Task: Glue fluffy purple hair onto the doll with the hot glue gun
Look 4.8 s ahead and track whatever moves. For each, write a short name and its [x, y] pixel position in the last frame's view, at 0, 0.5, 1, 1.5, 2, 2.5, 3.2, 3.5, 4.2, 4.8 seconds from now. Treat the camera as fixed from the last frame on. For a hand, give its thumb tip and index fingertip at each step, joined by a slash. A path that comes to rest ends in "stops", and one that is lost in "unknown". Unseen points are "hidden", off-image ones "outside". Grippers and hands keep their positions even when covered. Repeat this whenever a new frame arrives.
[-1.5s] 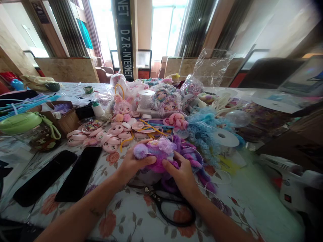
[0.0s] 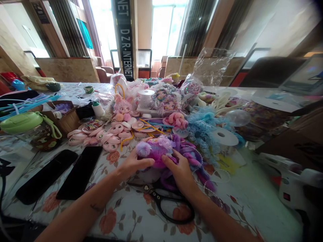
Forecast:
purple fluffy-haired doll: [155, 152] [155, 151] [155, 152] [155, 153] [153, 154] [153, 154] [156, 154] [156, 153] [162, 148] [167, 148]
left hand: [155, 160]/[154, 138] [154, 156]/[155, 140] [154, 160]/[154, 140] [157, 160]/[155, 140] [160, 161]/[156, 137] [160, 159]/[157, 142] [158, 161]/[156, 143] [158, 161]/[155, 144] [160, 166]/[170, 154] [166, 168]/[171, 150]
right hand: [161, 153]/[160, 147] [160, 154]/[160, 148] [158, 156]/[161, 150] [158, 157]/[160, 152] [157, 157]/[158, 153] [158, 158]/[157, 152] [162, 155]/[158, 150] [163, 155]/[159, 150] [171, 149]/[170, 150] [172, 148]/[173, 146]

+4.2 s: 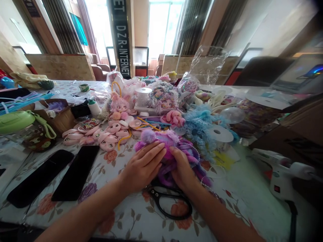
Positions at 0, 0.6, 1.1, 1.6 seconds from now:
purple fluffy-haired doll: [159, 147] [165, 146] [171, 141] [164, 144]
left hand: [158, 164]/[168, 152] [164, 166]/[169, 148] [162, 164]/[161, 143] [172, 146]/[164, 137]
right hand: [168, 146]/[167, 148] [170, 146]/[171, 144] [179, 143]/[178, 136] [172, 147]/[171, 140]

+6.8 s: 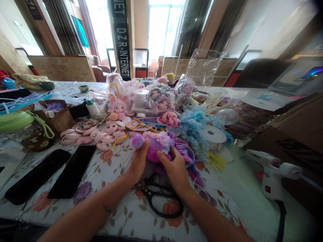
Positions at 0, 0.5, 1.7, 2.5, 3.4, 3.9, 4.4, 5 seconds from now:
purple fluffy-haired doll: [154, 146] [156, 147] [155, 146] [154, 147] [144, 142] [141, 144] [146, 146] [144, 147]
left hand: [149, 139]/[152, 136] [157, 143]/[155, 133] unknown
right hand: [157, 149]/[159, 144] [161, 148]/[160, 143] [158, 148]/[160, 144] [157, 150]/[159, 145] [157, 150]/[161, 139] [156, 162]/[153, 161] [143, 170]/[137, 166] [159, 162]/[153, 156]

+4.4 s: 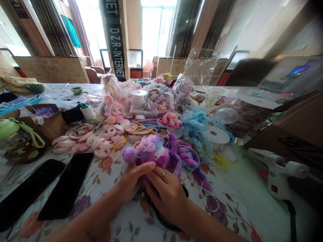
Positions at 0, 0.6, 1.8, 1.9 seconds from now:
purple fluffy-haired doll: [149, 152] [147, 153] [133, 140] [132, 140]
black scissors: [157, 208] [157, 208] [176, 172] [172, 174]
left hand: [155, 162]/[152, 163] [151, 160]/[149, 161] [136, 145]/[131, 140] [136, 146]/[133, 138]
right hand: [148, 179]/[141, 175] [165, 169]/[159, 164] [175, 189]/[174, 186] [175, 185]/[173, 191]

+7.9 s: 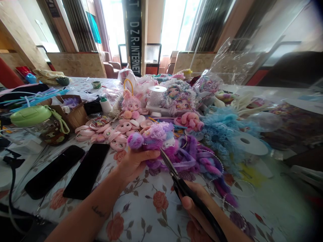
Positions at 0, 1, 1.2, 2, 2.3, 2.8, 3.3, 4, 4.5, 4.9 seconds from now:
purple fluffy-haired doll: [154, 140] [154, 140] [151, 137] [142, 130] [147, 134] [161, 148] [164, 152] [161, 151] [164, 151] [164, 152]
black scissors: hidden [184, 187] [180, 191] [163, 203] stops
left hand: [161, 151]/[157, 135] [161, 152]/[155, 145] [155, 145]/[150, 141] [154, 147]/[149, 130] [147, 139]/[147, 138] [166, 159]/[165, 152] [172, 169]/[171, 167] [168, 158]/[166, 156] [167, 160]/[165, 162] [168, 162]/[165, 163]

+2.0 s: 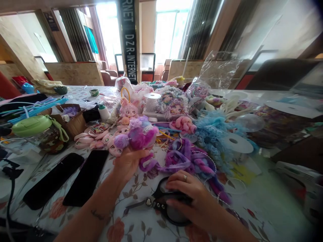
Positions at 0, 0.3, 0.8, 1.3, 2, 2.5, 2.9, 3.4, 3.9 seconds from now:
purple fluffy-haired doll: [139, 135] [143, 139] [157, 151] [160, 155] stops
left hand: [150, 150]/[145, 135] [143, 143]/[144, 142] [162, 161]/[161, 155] [167, 170]/[167, 168] [163, 160]/[162, 159] [163, 162]/[161, 163] [163, 163]/[161, 165] [164, 161]/[162, 162] [163, 166]/[161, 165]
right hand: [168, 197]/[165, 192] [177, 176]/[173, 173] [184, 184]/[179, 171] [172, 185]/[166, 169] [168, 184]/[161, 172] [171, 185]/[166, 170] [168, 183]/[161, 171] [174, 186]/[166, 175] [171, 183]/[162, 172]

